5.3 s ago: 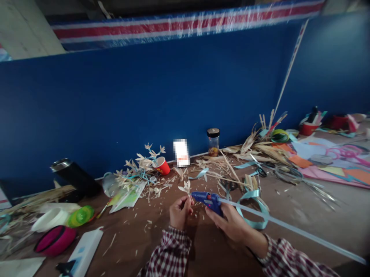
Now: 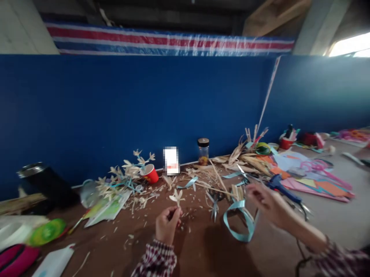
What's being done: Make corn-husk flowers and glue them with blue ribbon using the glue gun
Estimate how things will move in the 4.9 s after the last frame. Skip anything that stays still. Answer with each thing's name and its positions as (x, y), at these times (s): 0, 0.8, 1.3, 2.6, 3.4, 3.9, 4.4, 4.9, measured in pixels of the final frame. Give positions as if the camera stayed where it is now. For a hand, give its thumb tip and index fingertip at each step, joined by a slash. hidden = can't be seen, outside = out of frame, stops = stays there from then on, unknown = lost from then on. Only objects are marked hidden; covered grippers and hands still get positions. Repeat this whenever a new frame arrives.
corn-husk flower: (176, 198) (176, 199) (168, 197) (174, 196) stops
short light-blue ribbon strip: (191, 182) (191, 182) (186, 184) (178, 205) (178, 205) (178, 205) (179, 209) (179, 212)
left hand: (181, 208)/(180, 209) (180, 211)/(179, 210) (171, 207)/(171, 206) (176, 208)/(173, 206) (176, 207)/(176, 201) (176, 206)/(174, 201) unknown

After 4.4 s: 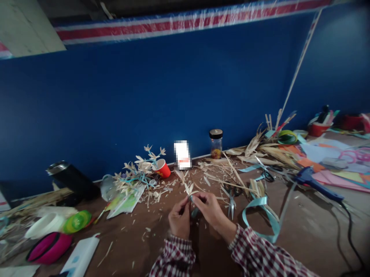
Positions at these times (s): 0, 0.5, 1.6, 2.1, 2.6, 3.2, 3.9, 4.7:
right hand: (193, 197)/(189, 200) (191, 198)/(189, 201) (194, 197)/(194, 201) (194, 199)/(192, 201) (194, 200)/(192, 203) (194, 201)/(193, 205) stops

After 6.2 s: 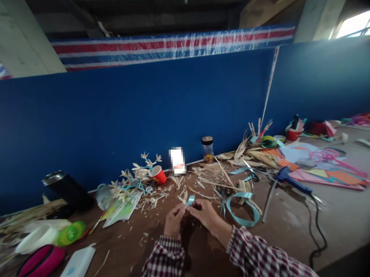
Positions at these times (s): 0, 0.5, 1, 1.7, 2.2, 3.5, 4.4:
corn-husk flower: (183, 199) (185, 198) (185, 198) (186, 198) (175, 197) hidden (182, 197)
short light-blue ribbon strip: (190, 201) (193, 198) (193, 198) (193, 199) (194, 197) hidden (196, 192)
left hand: (187, 205)/(189, 207) (187, 204)/(190, 204) (186, 206)/(188, 204) (186, 205)/(189, 204) (180, 203)/(181, 200) unknown
right hand: (188, 207)/(188, 212) (190, 204)/(191, 210) (189, 204)/(189, 209) (191, 204)/(192, 210) (194, 200)/(195, 206) (264, 186)/(261, 188) (242, 211)/(238, 213)

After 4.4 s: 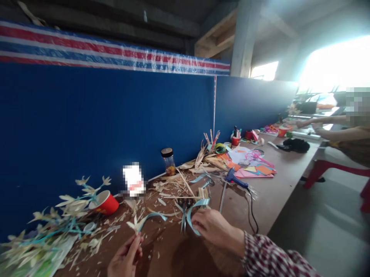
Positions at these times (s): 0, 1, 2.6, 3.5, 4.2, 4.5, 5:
blue hot glue gun: (233, 178) (233, 178) (237, 173) (242, 165) (187, 198) (167, 225) (166, 230)
right hand: (198, 223)/(196, 225) (210, 184)/(208, 185) (243, 177)/(239, 173) (245, 165)/(242, 164) (186, 216)/(184, 221) (163, 242)/(163, 239) (163, 245)/(163, 250)

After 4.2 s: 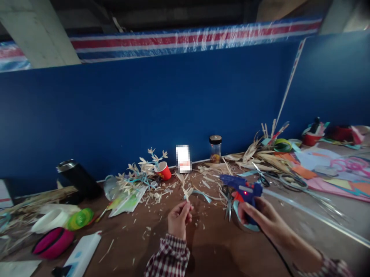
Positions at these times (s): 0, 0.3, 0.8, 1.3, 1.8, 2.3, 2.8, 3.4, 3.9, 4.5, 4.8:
blue hot glue gun: (244, 189) (215, 206) (214, 209) stops
right hand: (244, 206)/(239, 209) (215, 218)/(212, 216) (214, 221)/(212, 224) (212, 221)/(211, 223) (213, 221)/(212, 223) (213, 220)/(213, 223) (213, 220)/(213, 223) (214, 219)/(213, 224) (214, 219)/(214, 225) stops

